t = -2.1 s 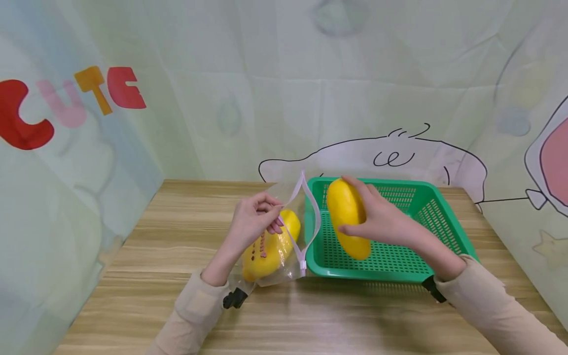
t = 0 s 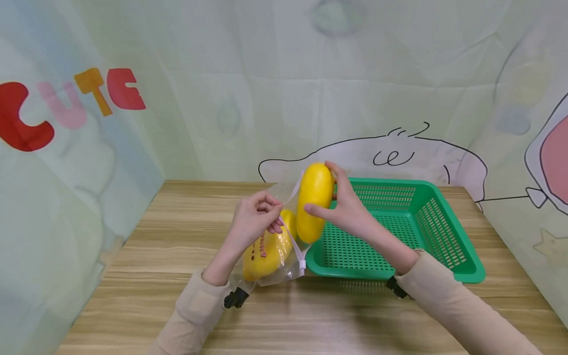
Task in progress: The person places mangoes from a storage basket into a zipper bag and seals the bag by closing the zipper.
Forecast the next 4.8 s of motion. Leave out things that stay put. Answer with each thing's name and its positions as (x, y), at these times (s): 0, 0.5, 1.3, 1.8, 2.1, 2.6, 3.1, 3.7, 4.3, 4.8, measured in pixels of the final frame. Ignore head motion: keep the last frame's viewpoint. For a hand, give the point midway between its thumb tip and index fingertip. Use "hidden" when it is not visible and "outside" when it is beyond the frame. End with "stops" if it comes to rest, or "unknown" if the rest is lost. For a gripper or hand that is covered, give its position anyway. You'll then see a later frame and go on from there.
yellow mango: (313, 203) (303, 212) (292, 225) (291, 229) stops
yellow mango: (279, 240) (274, 246) (265, 254) (262, 255) (262, 255) (262, 255) (262, 254) (262, 255) (264, 258) (264, 237)
orange-yellow mango: (254, 259) (253, 260) (246, 263) (244, 263) (244, 262) (243, 264) (245, 265) (244, 268) (244, 260) (244, 253)
left hand: (273, 208) (271, 206) (271, 205) (271, 205) (271, 206) (271, 207) (273, 208) (275, 209) (274, 225) (292, 259)
right hand: (305, 183) (296, 195) (290, 208) (292, 214) (291, 223) (294, 219) (302, 186) (293, 187) (295, 185) (298, 186)

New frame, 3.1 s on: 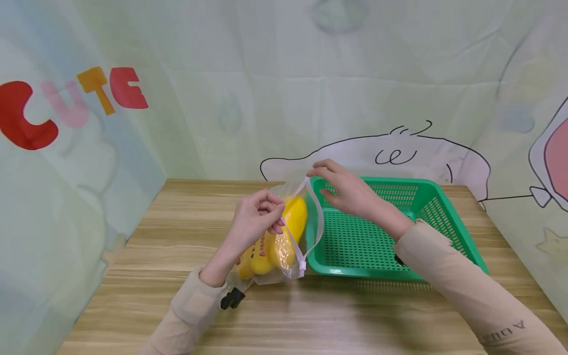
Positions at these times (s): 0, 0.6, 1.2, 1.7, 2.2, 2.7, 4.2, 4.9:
clear zipper bag: (278, 235) (277, 235) (276, 235) (271, 236) (270, 237) (271, 237) (275, 223) (272, 217)
yellow mango: (290, 231) (290, 232) (290, 232) (289, 230) (288, 230) (288, 230) (278, 222) (275, 215)
yellow mango: (264, 252) (264, 253) (265, 256) (265, 236) (263, 240) (263, 241) (259, 235) (257, 235)
orange-yellow mango: (246, 263) (245, 266) (245, 258) (246, 251) (246, 254) (245, 254) (244, 242) (239, 248)
left hand: (274, 206) (276, 208) (276, 223) (293, 257) (296, 274) (289, 276) (256, 260) (231, 236)

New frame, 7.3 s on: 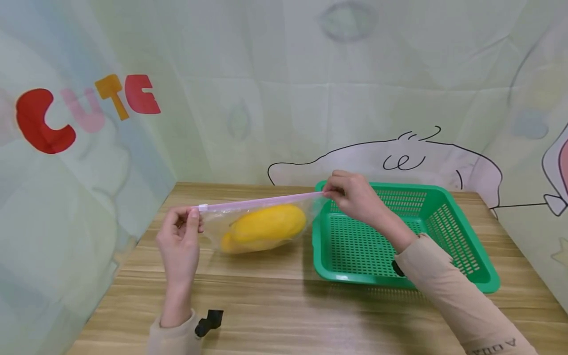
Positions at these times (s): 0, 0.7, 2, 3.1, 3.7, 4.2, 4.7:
right hand: (313, 195) (312, 195) (268, 200) (223, 201) (207, 201) (198, 206) (192, 208)

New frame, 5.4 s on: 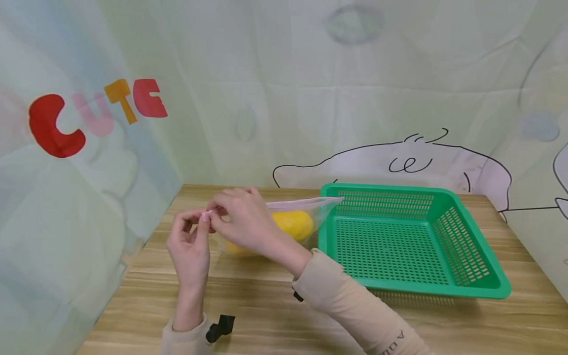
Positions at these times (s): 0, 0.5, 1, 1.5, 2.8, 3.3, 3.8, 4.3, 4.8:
right hand: (201, 213) (201, 214) (202, 215) (202, 215) (211, 213) (214, 213) (216, 212) (219, 211) (222, 210)

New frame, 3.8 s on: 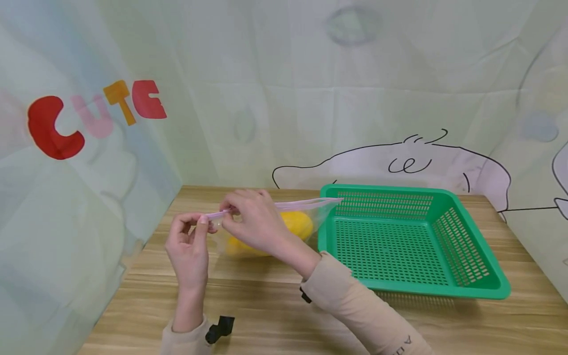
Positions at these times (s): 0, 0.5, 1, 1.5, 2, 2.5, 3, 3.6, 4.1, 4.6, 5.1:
right hand: (215, 214) (218, 213) (222, 212) (224, 211) (226, 212) (228, 212) (230, 212) (233, 211) (236, 211) stops

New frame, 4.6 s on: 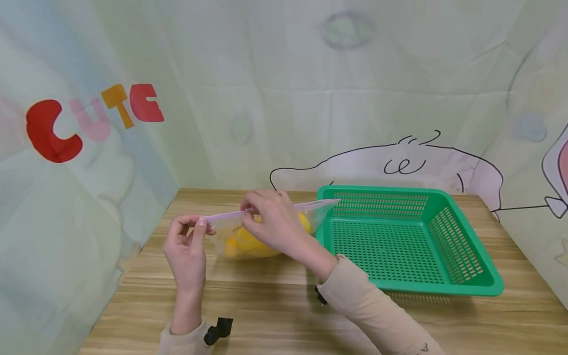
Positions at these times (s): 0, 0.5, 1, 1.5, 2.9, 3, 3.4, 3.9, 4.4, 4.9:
right hand: (236, 212) (238, 212) (241, 212) (244, 212) (255, 211) (256, 210) (257, 210) (260, 210) (264, 209) (266, 209)

